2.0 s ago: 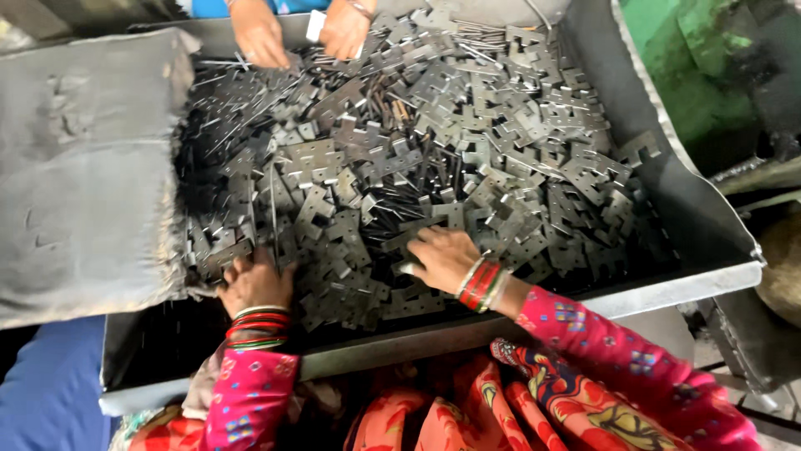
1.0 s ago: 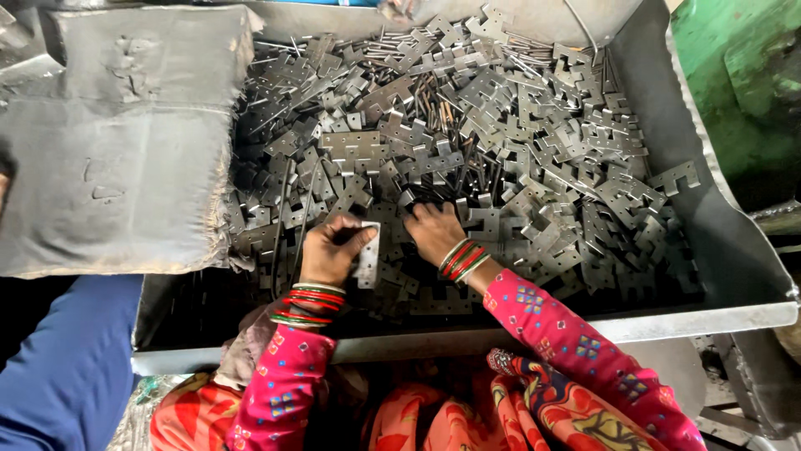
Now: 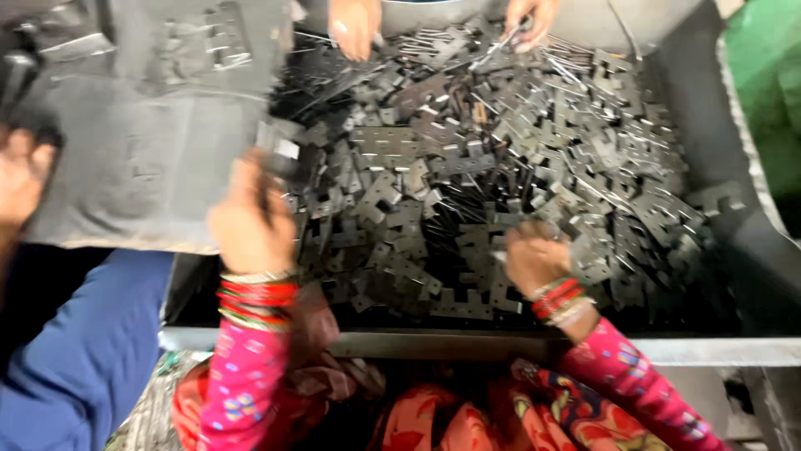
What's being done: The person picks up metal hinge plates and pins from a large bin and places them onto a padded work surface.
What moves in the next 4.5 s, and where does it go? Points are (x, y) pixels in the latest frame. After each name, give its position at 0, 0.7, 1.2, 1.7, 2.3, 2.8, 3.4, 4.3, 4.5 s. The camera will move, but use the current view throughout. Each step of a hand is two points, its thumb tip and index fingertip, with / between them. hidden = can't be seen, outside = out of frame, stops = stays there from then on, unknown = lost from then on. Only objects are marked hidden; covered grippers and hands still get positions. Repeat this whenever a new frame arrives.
steel hinge plate: (280, 147) (155, 170) (155, 170) (155, 170) (155, 170) hidden hidden hidden hidden
steel hinge plate: (273, 153) (135, 177) (135, 177) (135, 177) hidden hidden hidden hidden hidden
steel hinge plate: hidden (505, 266) (559, 214) (446, 208) (546, 225) (511, 243) (420, 217) (158, 155) (158, 155)
steel hinge plate: hidden hidden hidden hidden (415, 228) (458, 227) (410, 221) (141, 161) (141, 161)
steel hinge plate: hidden hidden hidden hidden hidden hidden hidden (493, 220) (553, 212)
left hand: (273, 194)/(259, 157) (406, 257)/(409, 246) (400, 245)/(402, 233) (397, 252)/(407, 235) (391, 227)/(391, 196) (436, 256)/(438, 220) (405, 233)/(409, 216) (413, 255)/(419, 245) (415, 281)/(419, 272)
right hand: (508, 257)/(510, 241) (516, 266)/(522, 246) (561, 232)/(544, 204) (453, 219)/(458, 203) (533, 209)/(529, 204) (497, 226)/(474, 219) (480, 232)/(462, 215) (502, 230)/(497, 208) (579, 202)/(530, 187)

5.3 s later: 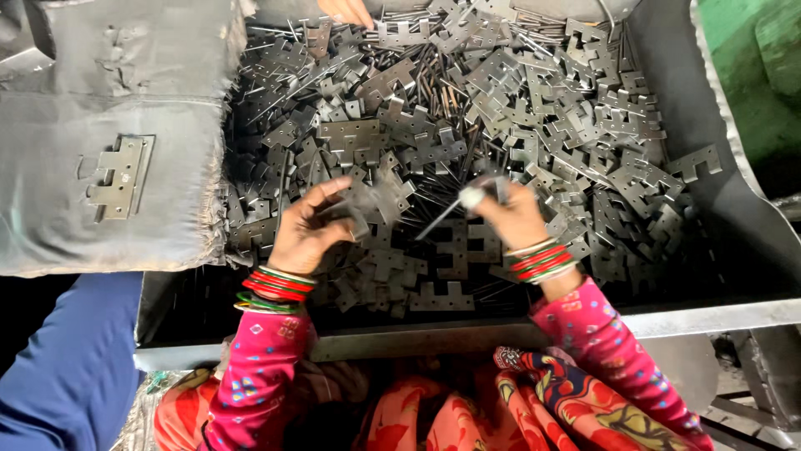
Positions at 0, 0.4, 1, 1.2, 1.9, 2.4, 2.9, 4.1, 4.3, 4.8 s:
steel hinge plate: (491, 192) (458, 237) (228, 140) (141, 162) (139, 192) (139, 192) (139, 192) hidden hidden hidden
steel hinge plate: (367, 205) (432, 237) (223, 148) (139, 168) (118, 200) (118, 200) (118, 200) hidden hidden hidden
steel hinge plate: hidden hidden hidden hidden (519, 223) (420, 211) (481, 185) (140, 148) (122, 179) (122, 179)
steel hinge plate: hidden hidden hidden hidden hidden (398, 267) (323, 201) (137, 156) (96, 193) (96, 193)
left hand: (354, 228)/(354, 187) (445, 259)/(433, 222) (226, 194)/(210, 153) (145, 192)/(120, 160) (405, 262)/(406, 259) (404, 272)/(400, 261) (319, 193)/(330, 185) (157, 172)/(114, 133) (323, 186)/(303, 171) (409, 271)/(407, 265)
right hand: (467, 202)/(466, 196) (461, 227)/(444, 222) (487, 217)/(489, 199) (492, 216)/(492, 204) (533, 186)/(519, 189) (433, 229)/(435, 214) (458, 197)/(466, 182) (445, 258)/(456, 225) (454, 243)/(465, 221) (532, 194)/(501, 187)

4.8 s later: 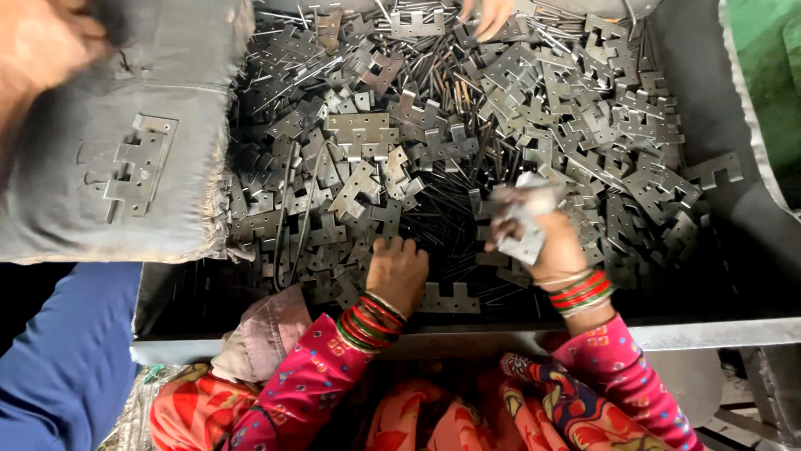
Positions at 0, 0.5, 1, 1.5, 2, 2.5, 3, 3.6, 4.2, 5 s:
steel hinge plate: (526, 225) (439, 233) (506, 226) (212, 149) (115, 164) (115, 164) (115, 164) (115, 164) hidden hidden
steel hinge plate: hidden (400, 217) (401, 215) (207, 156) (97, 170) (97, 170) (97, 170) (97, 170) hidden hidden
steel hinge plate: hidden hidden hidden hidden (501, 216) (522, 213) (458, 215) (435, 224) (83, 112) (73, 123)
steel hinge plate: (448, 299) (448, 299) (448, 299) (448, 299) (448, 299) (448, 299) (406, 252) (423, 224) (76, 118) (58, 130)
left hand: (417, 269)/(415, 263) (355, 224)/(361, 190) (405, 232)/(404, 201) (215, 181)/(212, 154) (283, 166)/(282, 144) (446, 305)/(449, 289) (406, 253)/(414, 244) (425, 257)/(415, 224) (69, 146)/(63, 136) (420, 289)/(415, 261)
right hand: (544, 195)/(513, 188) (450, 245)/(448, 233) (499, 212)/(488, 202) (493, 219)/(500, 193) (495, 224)/(497, 210) (513, 199)/(505, 187) (462, 231)/(473, 214) (438, 235)/(428, 220) (504, 211)/(512, 191) (554, 192)/(543, 185)

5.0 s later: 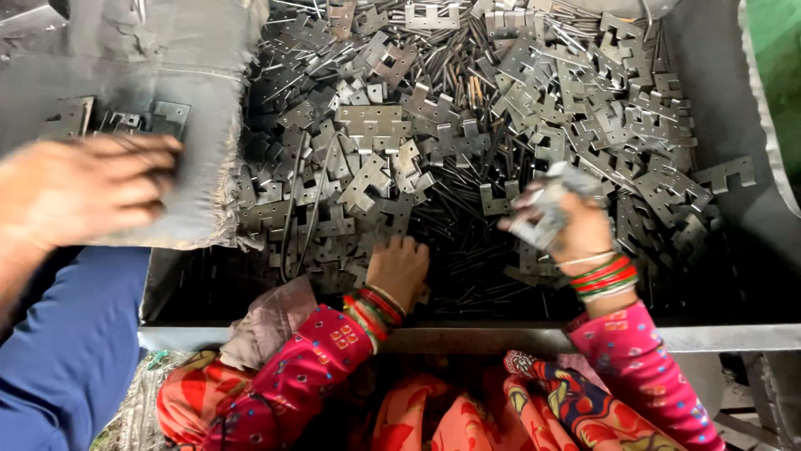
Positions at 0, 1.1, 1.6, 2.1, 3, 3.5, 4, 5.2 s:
steel hinge plate: (551, 207) (463, 234) (411, 211) (165, 132) hidden hidden hidden hidden
steel hinge plate: hidden (423, 229) (403, 214) (161, 139) hidden hidden hidden hidden
steel hinge plate: hidden hidden hidden (534, 224) (451, 245) (460, 230) (486, 230) (48, 130)
steel hinge plate: hidden hidden hidden hidden hidden (405, 242) (404, 231) (37, 131)
left hand: (423, 287)/(417, 258) (426, 255)/(428, 225) (397, 232)/(393, 205) (173, 161)/(150, 133) (407, 273)/(396, 255) (394, 251)/(390, 243) (387, 244)/(386, 233) (38, 133)/outside
right hand: (558, 188)/(547, 181) (459, 225)/(443, 224) (539, 224)/(545, 204) (560, 214)/(565, 206) (454, 253)/(457, 239) (459, 249)/(465, 227) (476, 247)/(481, 235) (529, 222)/(551, 205)

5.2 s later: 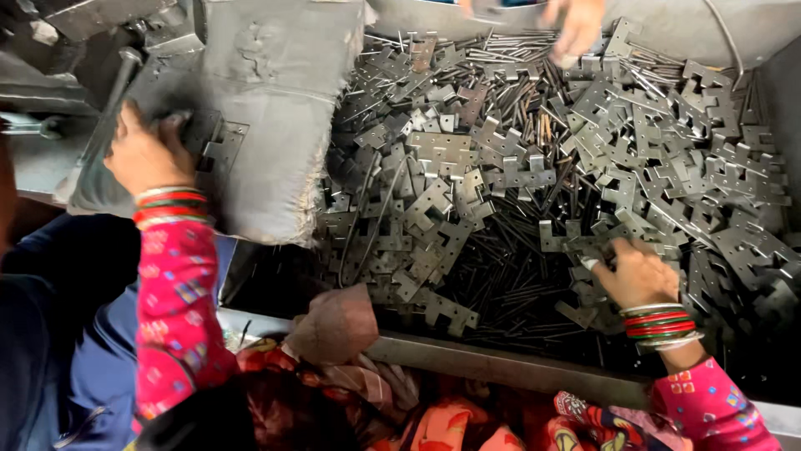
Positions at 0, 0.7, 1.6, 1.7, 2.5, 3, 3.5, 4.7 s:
steel hinge plate: hidden (592, 257) (594, 270) (576, 277) (258, 141) (227, 160) (227, 160) hidden
steel hinge plate: hidden hidden (430, 226) (459, 251) (250, 146) (213, 164) (213, 164) hidden
steel hinge plate: hidden hidden hidden hidden (592, 260) (675, 251) (497, 259) (495, 251)
steel hinge plate: hidden hidden hidden hidden hidden (444, 233) (460, 239) (480, 246)
left hand: (168, 125)/(127, 102) (413, 260)/(414, 248) (419, 215)/(425, 212) (450, 236)/(458, 230) (272, 155)/(238, 127) (467, 265)/(443, 247) (437, 233)/(441, 224) (466, 266)/(470, 245)
right hand: (589, 264)/(615, 250) (572, 266)/(564, 257) (591, 247)/(574, 242) (559, 266)/(546, 254) (583, 284)/(598, 269) (712, 246)/(690, 230) (501, 269)/(510, 260) (496, 286)/(503, 252)

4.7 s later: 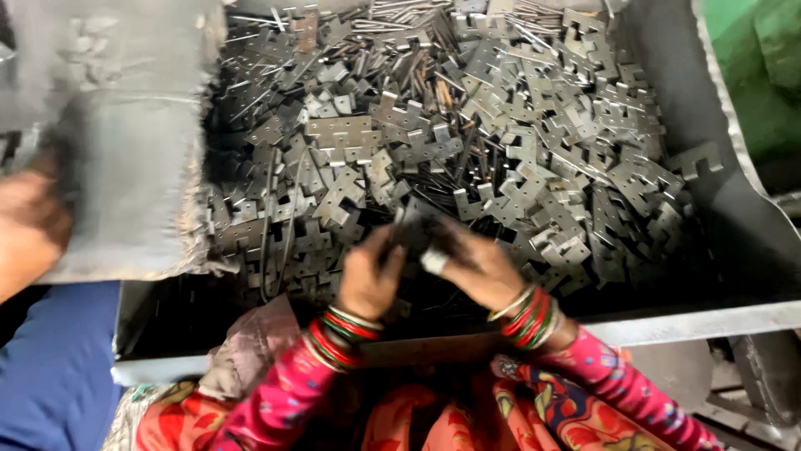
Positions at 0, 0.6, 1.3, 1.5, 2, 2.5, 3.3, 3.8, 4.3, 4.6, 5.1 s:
steel hinge plate: (428, 228) (145, 147) hidden hidden hidden hidden hidden hidden hidden hidden hidden
steel hinge plate: (411, 225) (135, 151) hidden hidden hidden hidden hidden hidden hidden hidden hidden
steel hinge plate: hidden hidden (483, 222) (433, 244) (522, 215) (422, 232) (98, 172) (98, 172) hidden hidden hidden
steel hinge plate: hidden hidden hidden (367, 206) (342, 182) (413, 228) (76, 182) (76, 182) hidden hidden hidden
steel hinge plate: hidden hidden hidden hidden hidden hidden (482, 224) (544, 209) (432, 208) (439, 210) (446, 215)
steel hinge plate: hidden hidden hidden hidden hidden hidden hidden (358, 202) (380, 202) (362, 196) (368, 202)
left hand: (400, 249)/(400, 227) (159, 166)/(121, 138) (353, 208)/(337, 182) (361, 220)/(352, 202) (301, 167)/(339, 165) (409, 244)/(406, 221) (227, 151)/(196, 140) (350, 222)/(355, 213) (367, 201)/(368, 207) (348, 191)/(355, 205) (357, 197)/(354, 207)
right hand: (434, 263)/(437, 227) (549, 202)/(570, 183) (481, 225)/(480, 222) (446, 246)/(448, 239) (521, 189)/(514, 182) (444, 252)/(447, 223) (493, 212)/(480, 213) (552, 190)/(513, 193) (443, 224)/(444, 208) (440, 225)/(450, 208) (447, 229)/(460, 216)

